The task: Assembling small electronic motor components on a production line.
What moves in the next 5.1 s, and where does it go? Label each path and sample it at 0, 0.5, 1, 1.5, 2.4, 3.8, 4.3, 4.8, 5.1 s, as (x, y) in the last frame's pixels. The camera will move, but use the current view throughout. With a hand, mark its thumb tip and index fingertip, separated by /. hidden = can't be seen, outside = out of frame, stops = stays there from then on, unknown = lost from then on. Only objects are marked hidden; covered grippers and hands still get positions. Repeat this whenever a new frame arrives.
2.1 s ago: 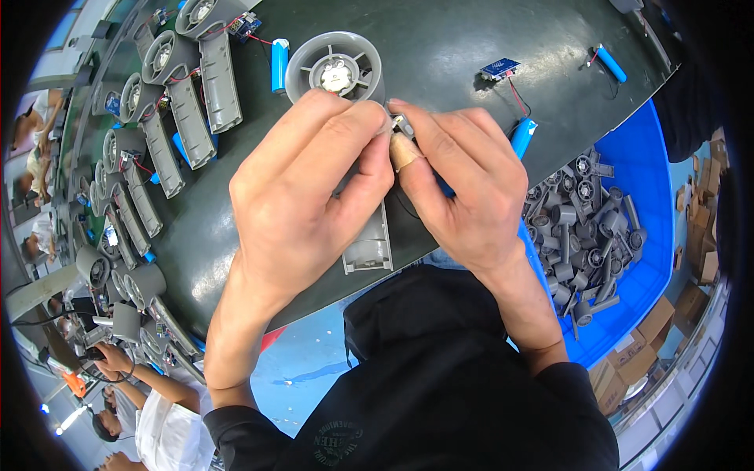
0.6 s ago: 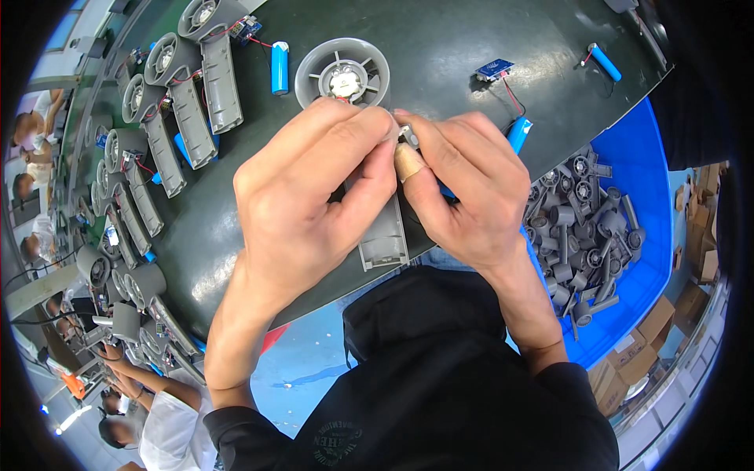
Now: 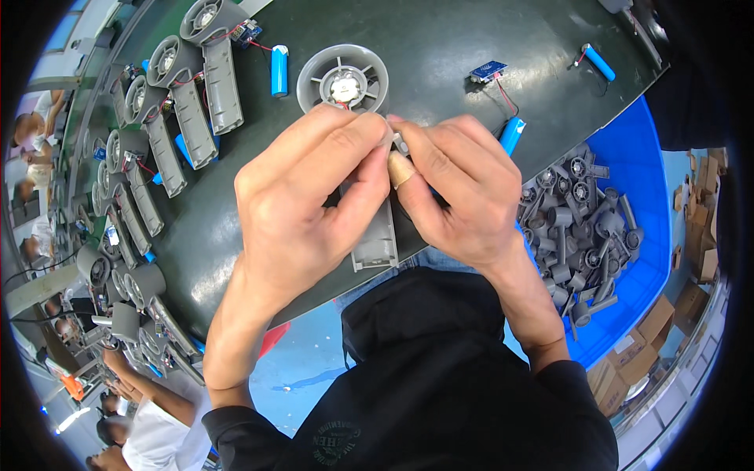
grey fan housing with motor: (356, 147) (356, 147) (356, 147) (353, 34) outside (172, 11) stops
blue battery with circuit board: (426, 177) (426, 178) (417, 164) (458, 83) outside outside stops
blue battery with circuit board: hidden hidden hidden hidden hidden (456, 64) (431, 96) (418, 123) (418, 123)
left hand: (372, 151)/(378, 127) (380, 152)/(386, 130) (356, 131)/(317, 35) unknown
right hand: (401, 156)/(398, 123) (405, 156)/(398, 122) (424, 153)/(420, 116) (446, 73)/outside outside outside outside outside outside

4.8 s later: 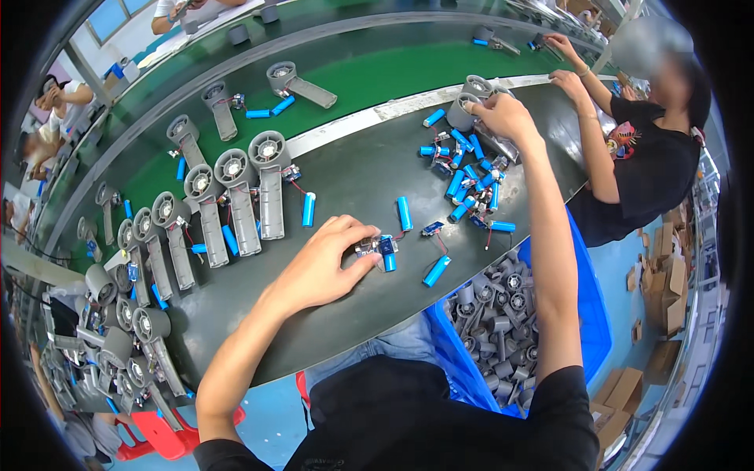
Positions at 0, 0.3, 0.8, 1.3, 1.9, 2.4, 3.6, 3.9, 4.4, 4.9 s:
grey fan housing with motor: (474, 113) (474, 113) (463, 108) (475, 111) (342, 304) (354, 262) stops
blue battery with circuit board: (388, 254) (388, 254) (384, 253) (369, 221) (245, 241) (314, 263) (396, 302) (392, 277) (382, 291) (383, 292)
left hand: (377, 265)/(376, 234) (356, 263)/(367, 230) (376, 249)/(378, 217) (357, 229)/(360, 201) (208, 233)/(235, 204) (292, 255)/(292, 202) (363, 269)/(365, 251) (361, 269)/(362, 257) (364, 265)/(365, 242) (363, 266)/(364, 258)
right hand: (470, 108)/(488, 108) (466, 118)/(482, 90) (449, 99)/(467, 69) (458, 100)/(476, 74) (319, 301)/(327, 254) (359, 250)/(348, 203) (387, 295)/(380, 286) (389, 277)/(386, 260) (375, 272)/(373, 257) (381, 270)/(377, 254)

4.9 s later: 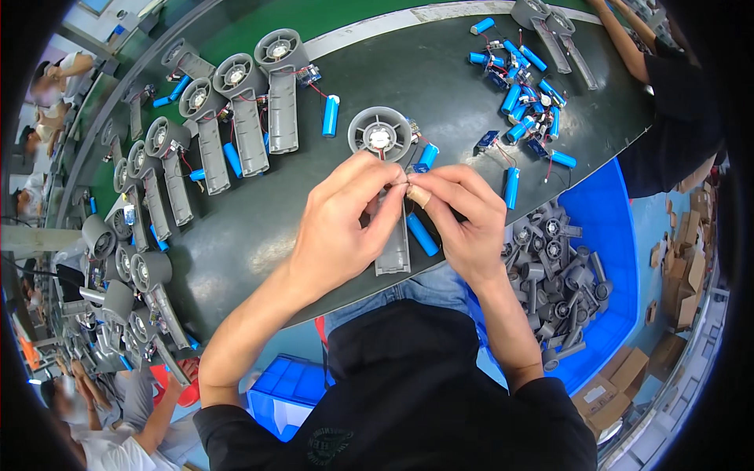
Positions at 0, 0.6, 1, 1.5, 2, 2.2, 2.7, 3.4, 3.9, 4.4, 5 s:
left hand: (397, 191)/(398, 181) (395, 194)/(397, 178) (402, 190)/(402, 175) (401, 189)/(404, 177) (402, 192)/(407, 179) (403, 193)/(408, 180) (398, 198)/(406, 184) (403, 195)/(408, 182) (405, 194)/(412, 179) stops
right hand: (419, 197)/(416, 177) (440, 194)/(434, 162) (421, 202)/(416, 164) (421, 199)/(418, 168) (420, 202)/(420, 171) (422, 204)/(421, 173) (421, 208)/(421, 178) (426, 207)/(425, 177) (428, 203)/(423, 174) (424, 204)/(422, 173) (421, 202)/(421, 172)

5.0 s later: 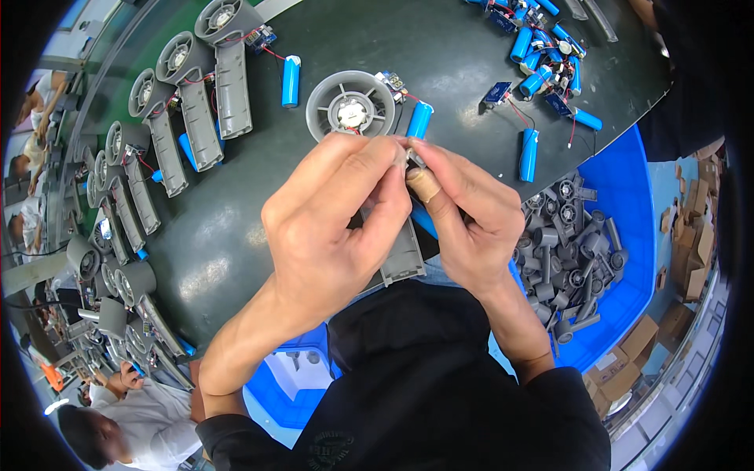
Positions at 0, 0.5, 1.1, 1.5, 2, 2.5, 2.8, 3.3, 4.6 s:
grey fan housing with motor: (372, 167) (372, 167) (372, 167) (372, 167) (372, 167) (387, 164) (396, 159) (376, 8) hidden
blue battery with circuit board: (423, 213) (424, 213) (424, 215) (419, 216) (422, 212) (435, 213) (516, 213) (542, 24) hidden
grey fan housing with motor: (575, 8) (575, 8) (575, 8) (575, 8) (575, 8) (575, 8) (575, 8) (575, 8) outside
left hand: (387, 171)/(391, 147) (391, 171)/(394, 150) (393, 171)/(394, 149) (391, 171)/(393, 149) (395, 168)/(398, 147) (388, 158)/(351, 52) (393, 172)/outside unknown
right hand: (413, 180)/(410, 141) (417, 184)/(410, 142) (419, 185)/(414, 144) (415, 187)/(411, 148) (418, 180)/(412, 145) (443, 175)/(430, 133) (481, 208)/(480, 141) (488, 77)/outside outside

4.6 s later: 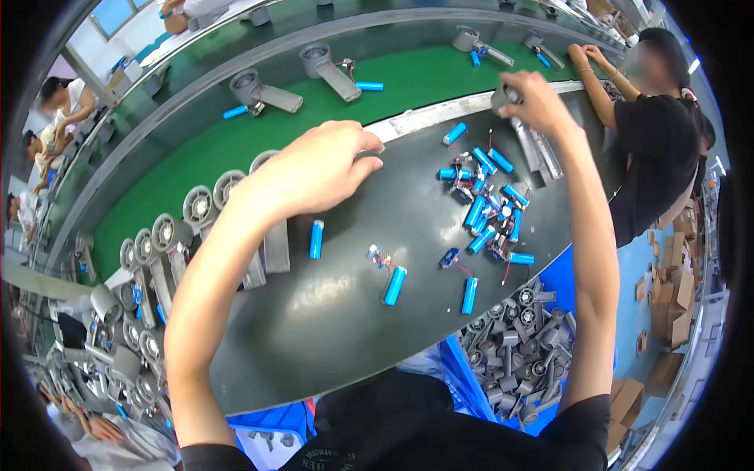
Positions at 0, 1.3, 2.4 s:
grey fan housing with motor: (516, 118) (384, 282) (384, 282)
blue battery with circuit board: (394, 283) (393, 297) (422, 286)
left hand: (374, 161)/(370, 150) (360, 307)/(348, 276) (382, 274)/(381, 266)
right hand: (507, 113)/(503, 76) (403, 288)/(385, 268) (397, 277)/(400, 253)

